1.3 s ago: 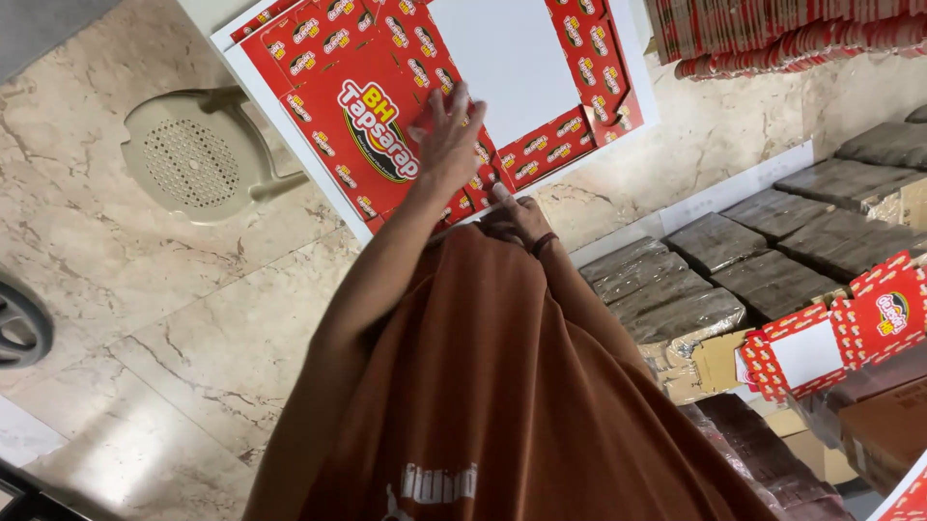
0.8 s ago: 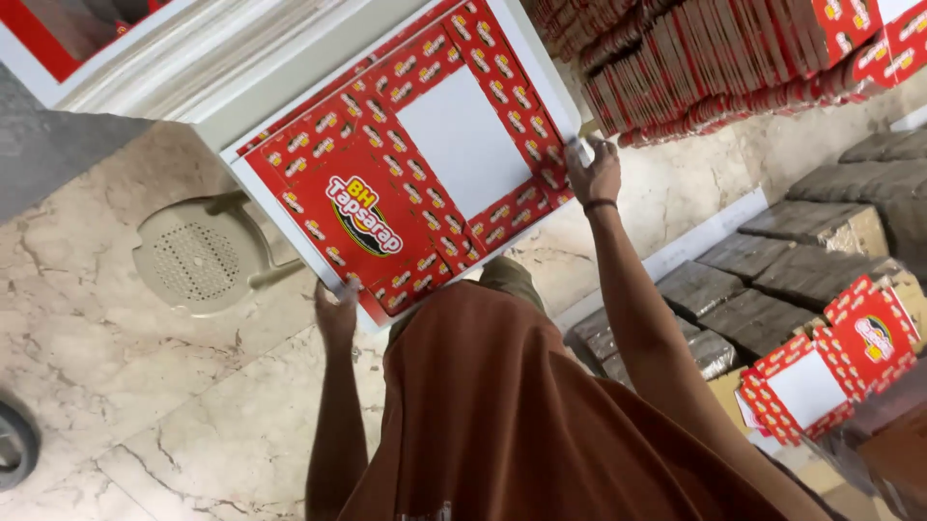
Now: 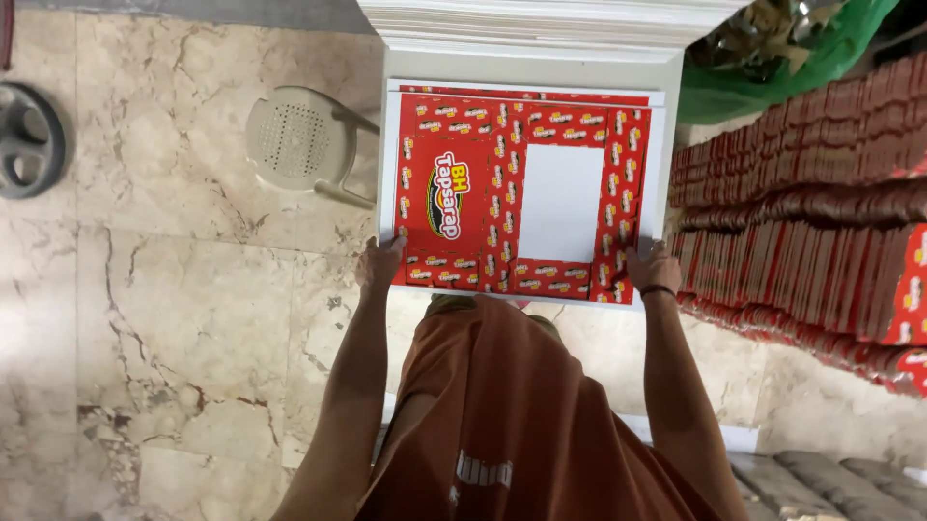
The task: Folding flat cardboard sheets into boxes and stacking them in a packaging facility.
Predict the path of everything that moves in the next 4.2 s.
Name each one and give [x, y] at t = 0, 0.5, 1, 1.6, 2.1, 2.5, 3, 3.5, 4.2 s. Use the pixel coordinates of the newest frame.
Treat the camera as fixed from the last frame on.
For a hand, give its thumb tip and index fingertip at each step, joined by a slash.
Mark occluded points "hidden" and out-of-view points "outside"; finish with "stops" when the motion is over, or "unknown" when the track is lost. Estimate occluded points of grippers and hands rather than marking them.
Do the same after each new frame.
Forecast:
white-edged cardboard offcut frame: [519, 197] [517, 196] [510, 187] [515, 183] [543, 127] outside outside outside outside
left hand: [407, 239]/[375, 239] [406, 218]/[383, 219] [396, 204]/[385, 193] [391, 198]/[375, 181] [374, 169]/[344, 144] outside outside outside [403, 76]/[356, 17]
right hand: [625, 253]/[652, 253] [628, 242]/[654, 239] [643, 232]/[658, 235] [659, 234]/[671, 233] [733, 203]/[757, 208] outside outside outside [671, 125]/[713, 96]

